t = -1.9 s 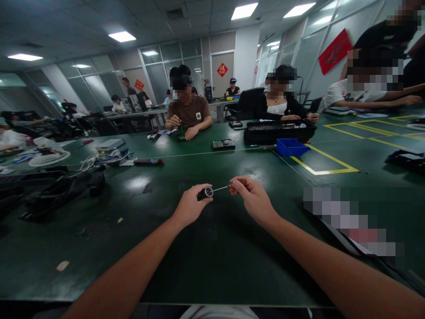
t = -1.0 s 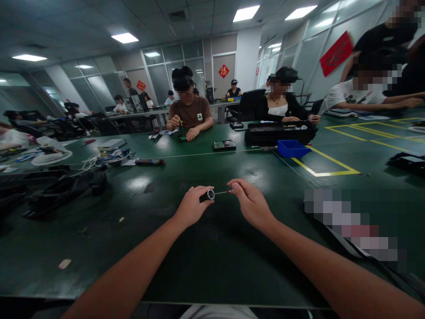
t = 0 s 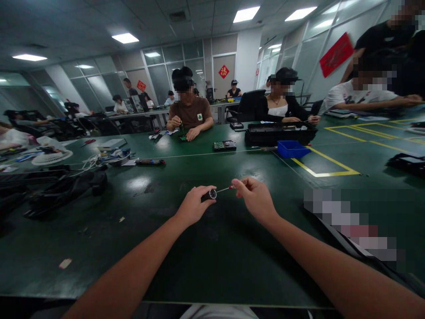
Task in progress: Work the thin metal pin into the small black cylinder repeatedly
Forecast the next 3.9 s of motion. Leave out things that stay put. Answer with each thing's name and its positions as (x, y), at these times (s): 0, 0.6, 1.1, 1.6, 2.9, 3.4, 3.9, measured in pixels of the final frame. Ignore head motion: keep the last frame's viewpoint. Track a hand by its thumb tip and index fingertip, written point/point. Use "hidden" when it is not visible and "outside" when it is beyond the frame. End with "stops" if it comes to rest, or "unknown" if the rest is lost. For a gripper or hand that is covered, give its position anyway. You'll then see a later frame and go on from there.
left hand: (214, 200)/(217, 188) (212, 197)/(215, 185) (213, 200)/(218, 188) (214, 200)/(216, 187) (213, 203)/(216, 190) (209, 197)/(213, 186) (208, 194)/(209, 186)
right hand: (234, 180)/(233, 188) (236, 179)/(234, 182) (239, 178)/(235, 183) (236, 177)/(234, 184) (234, 183)/(231, 182) (238, 176)/(238, 183) (242, 175)/(240, 180)

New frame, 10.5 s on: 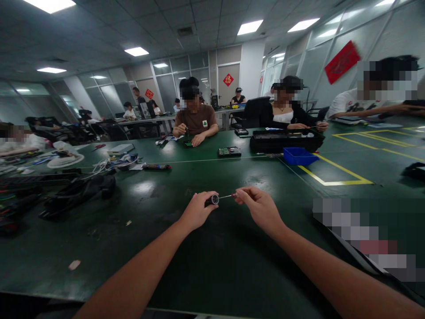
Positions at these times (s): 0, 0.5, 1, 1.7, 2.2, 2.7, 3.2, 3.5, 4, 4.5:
right hand: (237, 190)/(236, 195) (238, 192)/(234, 196) (239, 192)/(236, 192) (242, 186)/(239, 192) (240, 189)/(238, 188) (246, 184)/(243, 190) (242, 187)/(238, 191) (242, 187)/(238, 191) (244, 186)/(240, 189) (241, 189)/(238, 190)

